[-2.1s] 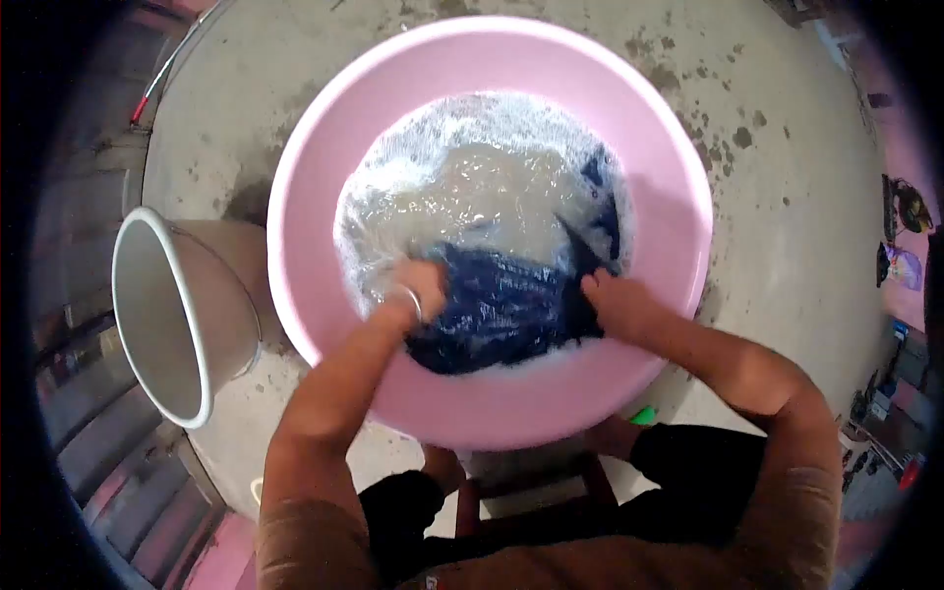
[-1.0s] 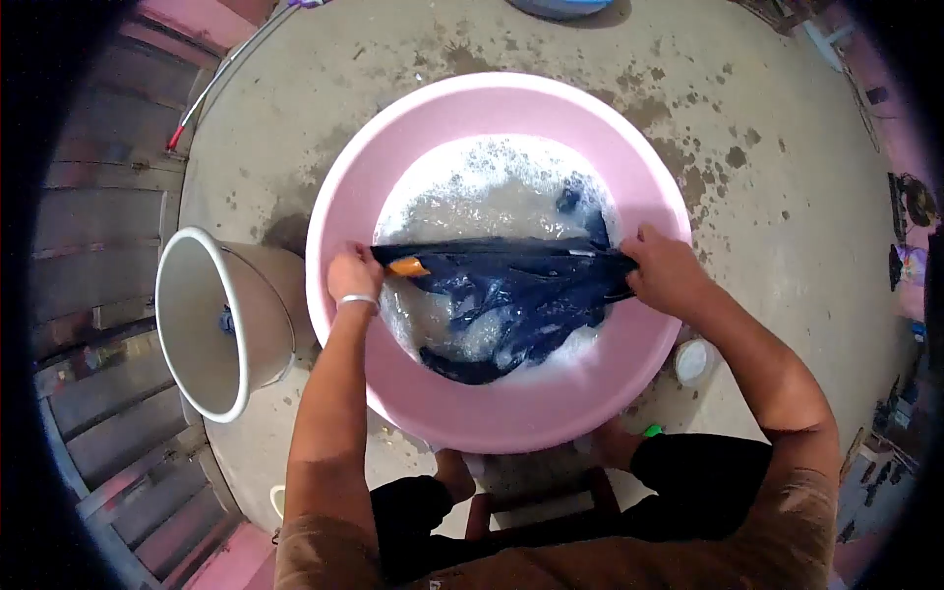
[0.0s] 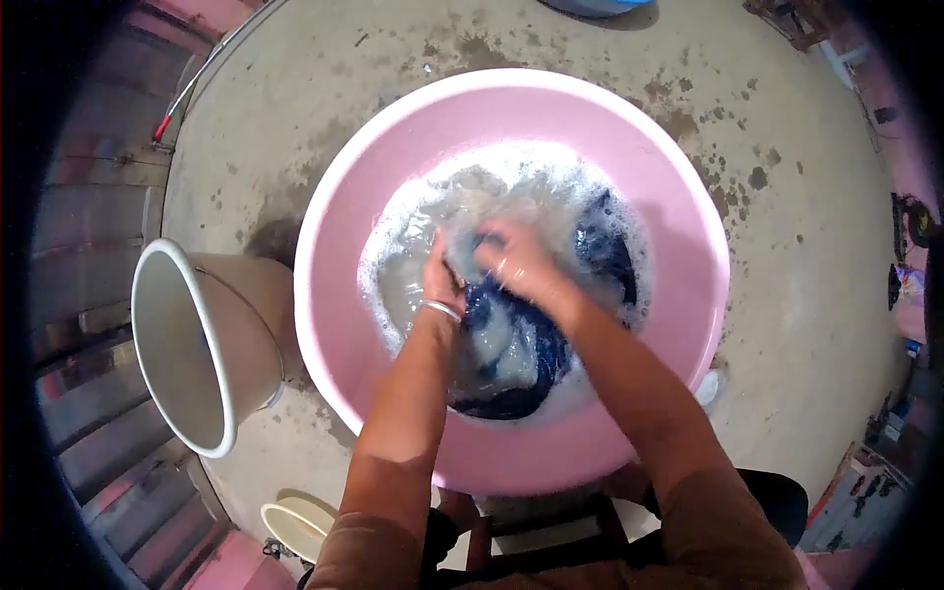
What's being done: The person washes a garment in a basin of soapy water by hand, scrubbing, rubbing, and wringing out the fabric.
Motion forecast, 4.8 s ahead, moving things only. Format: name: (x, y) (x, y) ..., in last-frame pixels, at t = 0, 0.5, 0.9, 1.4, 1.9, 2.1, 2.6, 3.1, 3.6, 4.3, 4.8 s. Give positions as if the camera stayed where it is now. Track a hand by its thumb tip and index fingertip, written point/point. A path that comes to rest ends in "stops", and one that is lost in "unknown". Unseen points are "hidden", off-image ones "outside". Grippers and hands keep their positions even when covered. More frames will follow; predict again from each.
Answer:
dark blue denim shorts: (524, 324) (502, 305) (494, 274) hidden hidden (562, 315) (541, 241) (523, 222) (558, 368) (497, 435) (518, 303)
left hand: (446, 233)/(469, 234) (453, 255)/(423, 247) (417, 204)/(406, 212) unknown
right hand: (481, 248)/(483, 236) (505, 252)/(505, 228) (525, 179)/(519, 154) unknown

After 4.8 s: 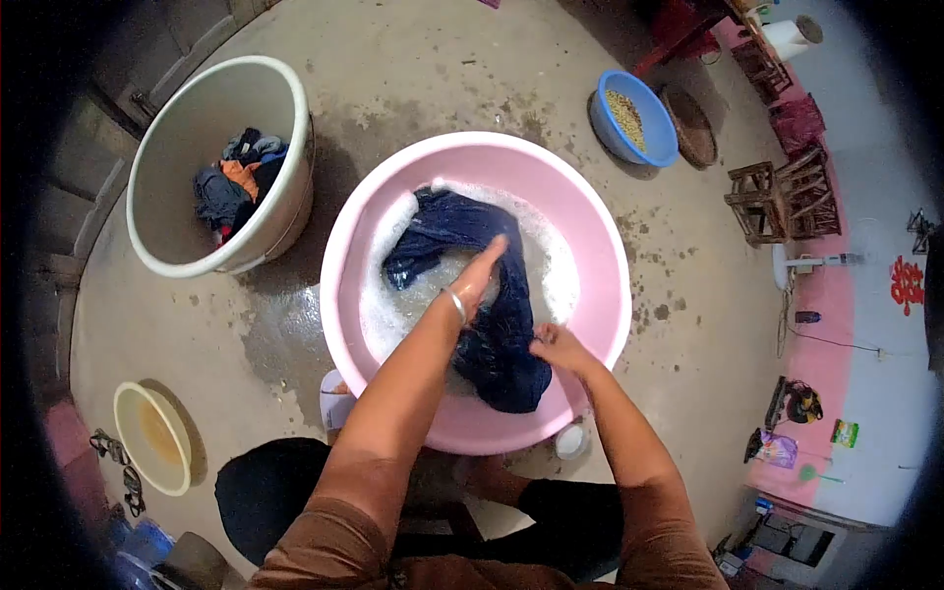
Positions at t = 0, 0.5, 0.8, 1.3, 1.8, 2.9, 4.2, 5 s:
dark blue denim shorts: (496, 295) (471, 294) (477, 300) (497, 299) (495, 300) (488, 303) (460, 309) (483, 297)
left hand: (511, 247)/(509, 253) (453, 267)/(459, 280) (454, 245)/(483, 257) (473, 251)/(490, 252) (454, 256)/(465, 265) (435, 253)/(439, 255) (438, 235)/(463, 249) (463, 247)/(454, 216)
right hand: (529, 345)/(536, 323) (501, 288)/(506, 278) (481, 348)/(472, 327) (532, 250)/(537, 258) (517, 264)/(515, 252) (498, 272)/(508, 250) (469, 316)/(455, 290) (474, 251)/(480, 218)

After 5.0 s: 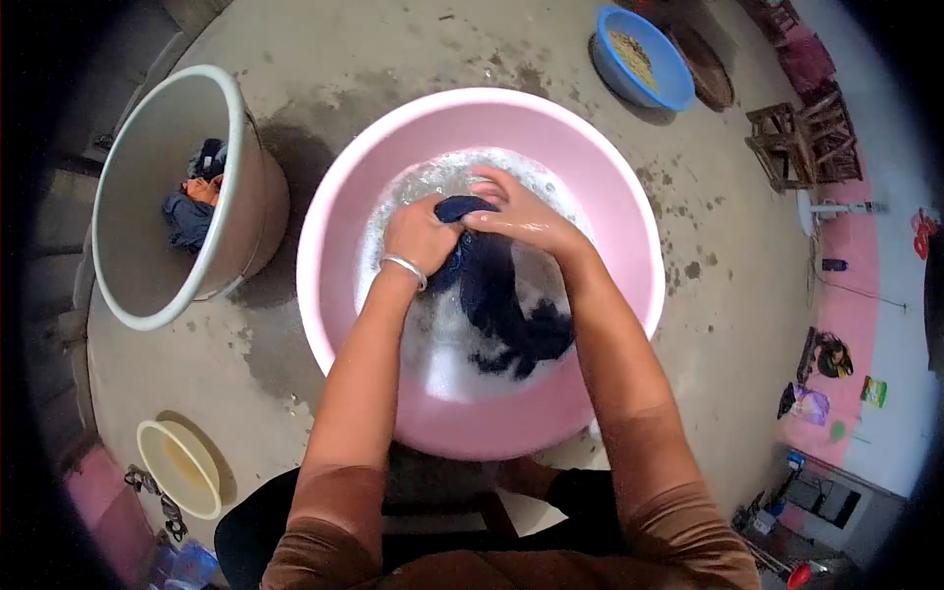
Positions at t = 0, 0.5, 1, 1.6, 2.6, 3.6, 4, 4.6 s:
dark blue denim shorts: (490, 288) (488, 265) (481, 305) (488, 301) (517, 321) (638, 370) (595, 407) (600, 403)
left hand: (458, 231)/(443, 193) (437, 265)/(435, 228) (443, 259)/(465, 257) (427, 245)/(430, 243) (496, 319)/(488, 230) (653, 373)/(671, 329) (654, 352)/(644, 352) (659, 378)/(642, 374)
right hand: (471, 235)/(475, 192) (510, 240)/(509, 225) (450, 254)/(463, 247) (473, 239)/(474, 228) (554, 294)/(552, 265) (749, 196)/(617, 131) (581, 251)/(586, 236) (707, 214)/(613, 200)

